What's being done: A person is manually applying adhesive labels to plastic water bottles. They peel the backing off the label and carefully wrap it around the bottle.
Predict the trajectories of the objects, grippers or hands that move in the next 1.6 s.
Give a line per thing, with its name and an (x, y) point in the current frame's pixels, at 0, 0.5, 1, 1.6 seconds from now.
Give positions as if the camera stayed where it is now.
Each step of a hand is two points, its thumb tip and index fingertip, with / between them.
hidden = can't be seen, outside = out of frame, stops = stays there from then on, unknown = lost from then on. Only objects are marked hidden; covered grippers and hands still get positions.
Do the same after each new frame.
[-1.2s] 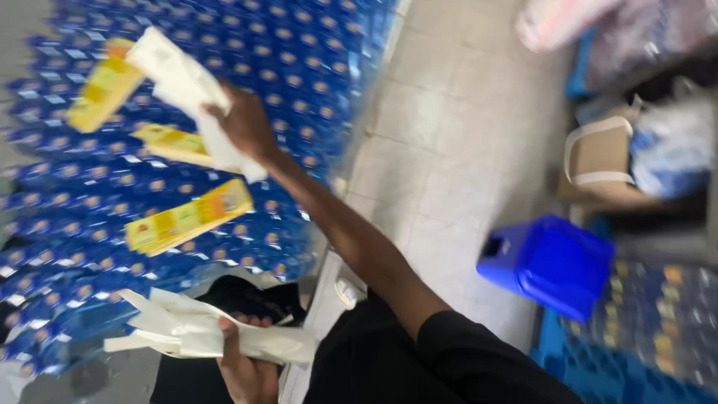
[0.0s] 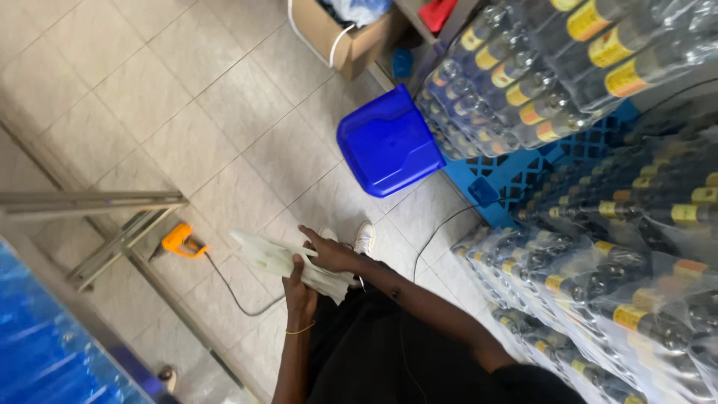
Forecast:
bundle of white label backing strips: (289, 265) (344, 203) (379, 194) hidden
left hand: (297, 254)/(294, 242) (349, 194)/(346, 195) (397, 182)/(369, 186) (395, 193)/(389, 166)
right hand: (314, 259)/(301, 225) (343, 205)/(350, 188) (376, 196)/(389, 181) (400, 207)/(413, 198)

